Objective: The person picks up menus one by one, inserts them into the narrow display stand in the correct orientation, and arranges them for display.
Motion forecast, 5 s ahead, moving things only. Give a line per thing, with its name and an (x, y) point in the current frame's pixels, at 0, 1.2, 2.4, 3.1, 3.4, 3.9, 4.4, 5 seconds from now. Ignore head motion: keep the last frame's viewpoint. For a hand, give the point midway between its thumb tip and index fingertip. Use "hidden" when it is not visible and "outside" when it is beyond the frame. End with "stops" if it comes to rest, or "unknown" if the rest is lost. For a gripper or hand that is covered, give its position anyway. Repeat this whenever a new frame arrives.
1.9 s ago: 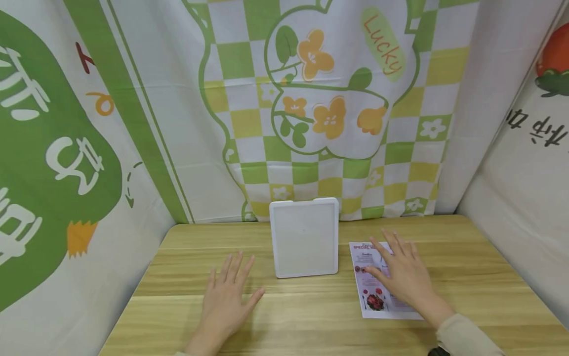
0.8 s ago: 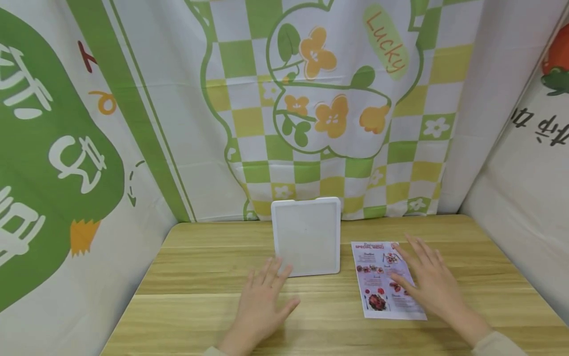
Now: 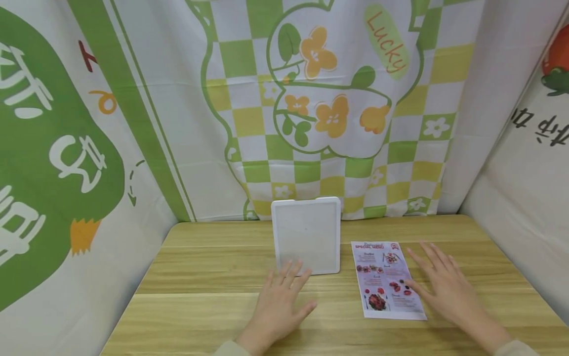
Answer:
left hand: (305, 283) (339, 288) (357, 294) stops
right hand: (396, 261) (403, 272) (399, 290) (399, 294) (398, 291) (401, 288) (401, 273) (403, 271)

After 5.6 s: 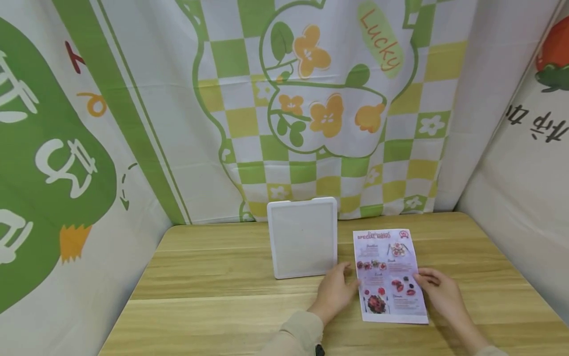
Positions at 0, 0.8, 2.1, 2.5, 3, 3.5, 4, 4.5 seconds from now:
printed special menu sheet: (389, 275) (387, 273) (356, 268) (345, 266) (330, 261) (317, 251) (311, 242) (308, 228)
left hand: (346, 269) (348, 271) (319, 272) (309, 272) (295, 269) (283, 262) (276, 254) (273, 240)
right hand: (405, 271) (404, 271) (376, 267) (366, 264) (352, 258) (341, 250) (336, 242) (333, 229)

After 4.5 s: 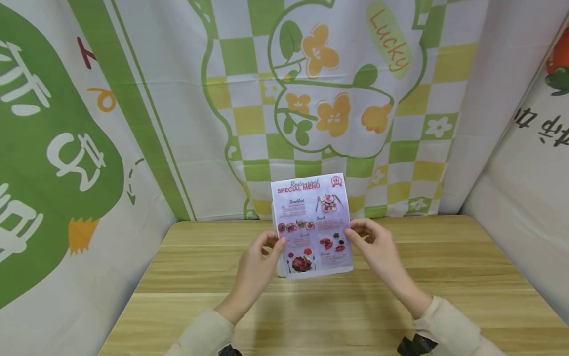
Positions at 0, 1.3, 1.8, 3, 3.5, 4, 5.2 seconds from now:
printed special menu sheet: (313, 226) (308, 197) (307, 185) (305, 161) (301, 151) (300, 151) (303, 169)
left hand: (278, 238) (273, 207) (271, 196) (269, 171) (266, 164) (265, 163) (268, 178)
right hand: (337, 228) (331, 201) (330, 189) (328, 164) (325, 155) (323, 154) (323, 171)

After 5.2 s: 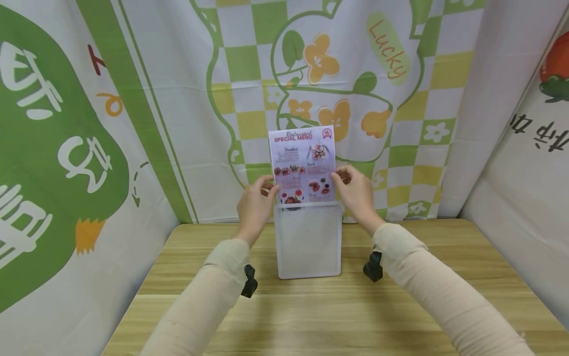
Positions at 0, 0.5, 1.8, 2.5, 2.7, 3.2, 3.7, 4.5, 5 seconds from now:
printed special menu sheet: (304, 172) (305, 184) (306, 202) (307, 208) (307, 210) (307, 213) (308, 220) (308, 232) (308, 238)
left hand: (271, 181) (271, 185) (272, 191) (272, 185) (272, 187) (272, 184) (274, 184) (277, 197) (277, 201)
right hand: (324, 174) (324, 185) (324, 179) (322, 183) (321, 179) (320, 175) (321, 181) (322, 195) (322, 199)

